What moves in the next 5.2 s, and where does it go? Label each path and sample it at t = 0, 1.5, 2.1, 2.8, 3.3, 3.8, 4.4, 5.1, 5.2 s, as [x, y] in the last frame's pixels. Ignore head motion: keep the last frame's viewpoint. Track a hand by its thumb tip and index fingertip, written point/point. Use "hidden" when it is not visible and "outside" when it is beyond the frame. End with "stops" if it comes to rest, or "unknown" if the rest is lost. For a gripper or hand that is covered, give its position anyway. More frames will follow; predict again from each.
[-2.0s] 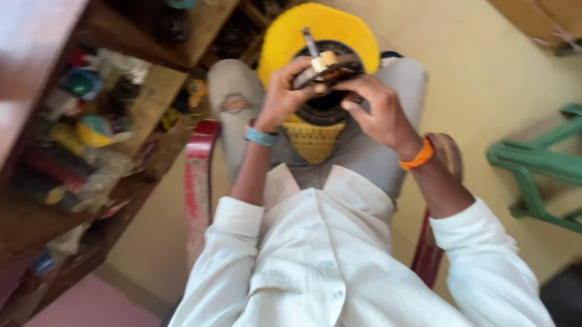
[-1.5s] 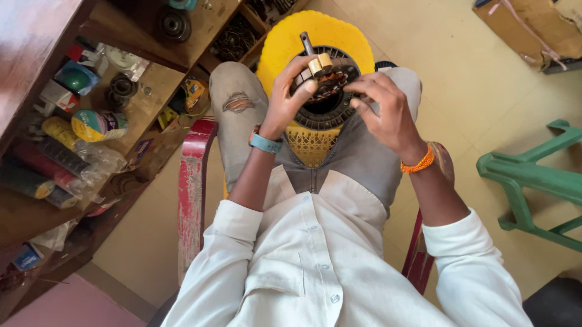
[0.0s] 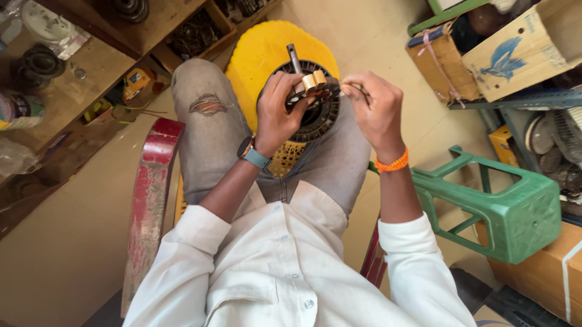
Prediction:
metal fan motor stator with shaft and copper windings: [313, 92] [308, 86] [316, 89] [315, 85] [306, 84] [313, 88] [303, 88] [319, 80] [322, 82]
left hand: [310, 98]/[302, 77] [302, 89]/[303, 73] [316, 99]/[309, 71] [316, 98]/[305, 77] [295, 70]/[297, 64] [314, 101]/[308, 75] [309, 97]/[297, 81] [323, 87]/[312, 67] [324, 94]/[316, 74]
right hand: [344, 87]/[349, 86] [316, 84]/[322, 82] [352, 100]/[351, 98] [315, 56]/[316, 51] [315, 67]/[317, 63] [317, 124]/[317, 125] [341, 77]/[342, 75] [347, 50]/[347, 48] [355, 57]/[352, 56]

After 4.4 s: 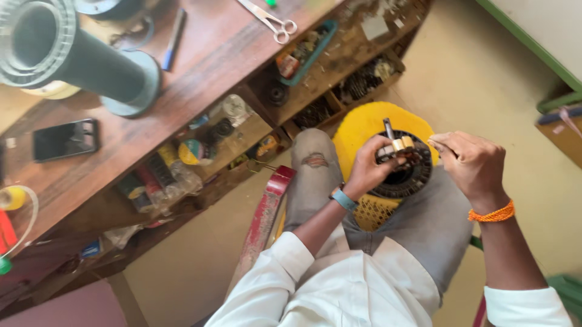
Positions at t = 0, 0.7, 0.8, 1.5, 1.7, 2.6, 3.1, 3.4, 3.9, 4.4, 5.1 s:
metal fan motor stator with shaft and copper windings: [398, 152] [415, 146] [418, 148] [413, 155] [415, 150] [410, 150] [408, 153] [410, 150] [407, 157] [401, 162] [407, 156]
left hand: [404, 160]/[393, 145] [420, 153]/[409, 135] [421, 158]/[412, 141] [417, 165]/[406, 147] [407, 148]/[400, 119] [392, 126]/[398, 112] [381, 116]/[396, 109] [393, 127]/[392, 113] [385, 129]/[403, 133] [383, 135]/[400, 138] [410, 164]/[405, 142]
right hand: [436, 143]/[438, 140] [446, 120]/[446, 119] [453, 125]/[450, 125] [421, 128]/[423, 124] [416, 125]/[414, 121] [414, 117]/[415, 111] [407, 120]/[407, 115] [412, 122]/[412, 113] [410, 129]/[413, 121] [405, 142]/[406, 140] [414, 194]/[417, 191]

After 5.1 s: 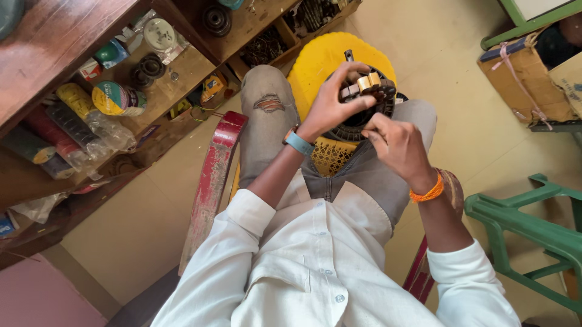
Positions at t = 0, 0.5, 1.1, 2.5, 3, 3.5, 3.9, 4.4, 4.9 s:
left hand: [367, 98]/[363, 73] [371, 97]/[362, 79] [368, 93]/[355, 77] [346, 92]/[346, 55] [351, 86]/[358, 69] [369, 100]/[367, 71] [371, 98]/[362, 78] [366, 93]/[358, 73] [362, 93]/[356, 73]
right hand: [369, 129]/[373, 126] [410, 88]/[414, 88] [377, 55]/[381, 52] [364, 62]/[367, 54] [367, 79]/[373, 74] [370, 120]/[373, 117] [402, 94]/[404, 93] [391, 70]/[393, 66] [378, 56]/[383, 49]

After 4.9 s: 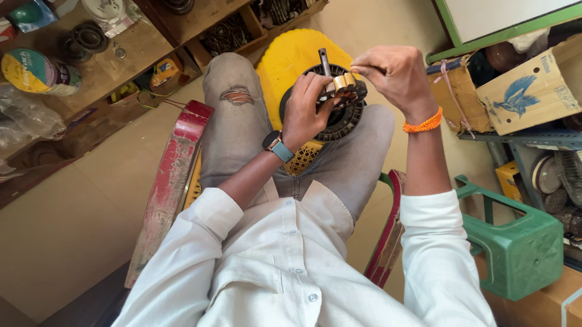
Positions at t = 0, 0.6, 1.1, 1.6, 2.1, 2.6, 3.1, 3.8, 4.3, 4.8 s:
metal fan motor stator with shaft and copper windings: [339, 89] [340, 91] [336, 93] [332, 96] [339, 97] [340, 100] [337, 98] [344, 102] [339, 100] [335, 94]
left hand: [334, 100]/[330, 81] [335, 102]/[329, 86] [316, 71]/[316, 45] [321, 77]/[329, 73] [327, 85]/[330, 77] [328, 90]/[331, 81] [340, 107]/[334, 86] [342, 107]/[327, 69] [337, 107]/[325, 79] [331, 105]/[318, 72]
right hand: [352, 68]/[357, 62] [338, 68]/[339, 63] [324, 56]/[330, 50] [342, 81]/[350, 78] [352, 97]/[357, 98] [348, 120]/[353, 122] [367, 125]/[369, 125] [375, 116]/[379, 116] [362, 88]/[369, 89] [344, 66]/[351, 62]

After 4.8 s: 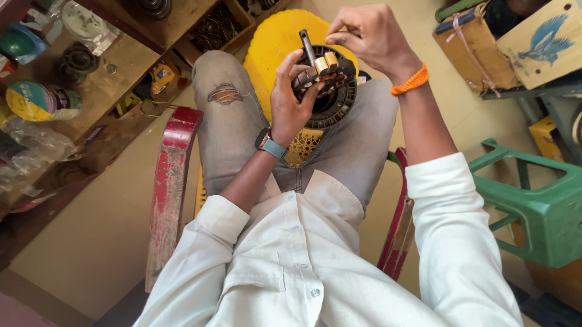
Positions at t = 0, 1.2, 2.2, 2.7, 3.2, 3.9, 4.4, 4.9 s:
metal fan motor stator with shaft and copper windings: [322, 73] [309, 66] [323, 72] [332, 95] [321, 86] [321, 89] [320, 61] [315, 54]
left hand: [320, 85]/[297, 51] [310, 77]/[277, 26] [327, 84]/[295, 33] [323, 114]/[327, 76] [327, 114]/[323, 68] [334, 115]/[323, 65] [319, 72]/[312, 34] [316, 65]/[304, 45]
right hand: [326, 40]/[334, 33] [316, 51]/[325, 47] [335, 119]/[339, 119] [386, 104]/[382, 93] [347, 101]/[333, 97] [359, 97]/[335, 98] [371, 73]/[367, 70] [342, 92]/[342, 98]

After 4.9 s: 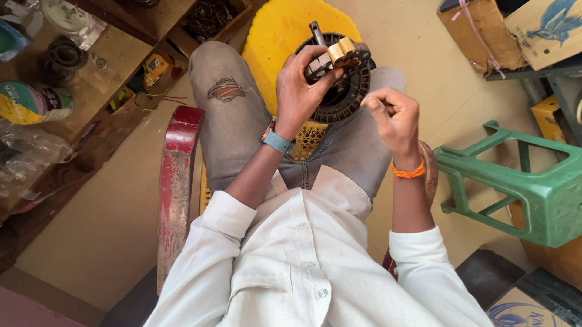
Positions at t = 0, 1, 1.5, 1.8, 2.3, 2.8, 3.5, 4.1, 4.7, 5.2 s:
metal fan motor stator with shaft and copper windings: [336, 60] [340, 63] [338, 49] [341, 53] [337, 62] [354, 48] [373, 40] [365, 50] [353, 68] [355, 65]
left hand: [338, 72]/[326, 51] [339, 72]/[325, 54] [339, 64]/[301, 10] [336, 59]/[318, 14] [333, 68]/[328, 45] [361, 60]/[342, 15] [374, 47]/[361, 26] [364, 56]/[350, 40] [353, 77]/[344, 64] [352, 75]/[342, 57]
right hand: [365, 99]/[363, 104] [360, 22]/[361, 22] [309, 13]/[317, 4] [320, 18]/[336, 4] [356, 78]/[364, 74] [357, 82]/[358, 76] [375, 71]/[378, 67] [361, 87]/[364, 78] [376, 103]/[373, 98] [386, 46]/[388, 45]

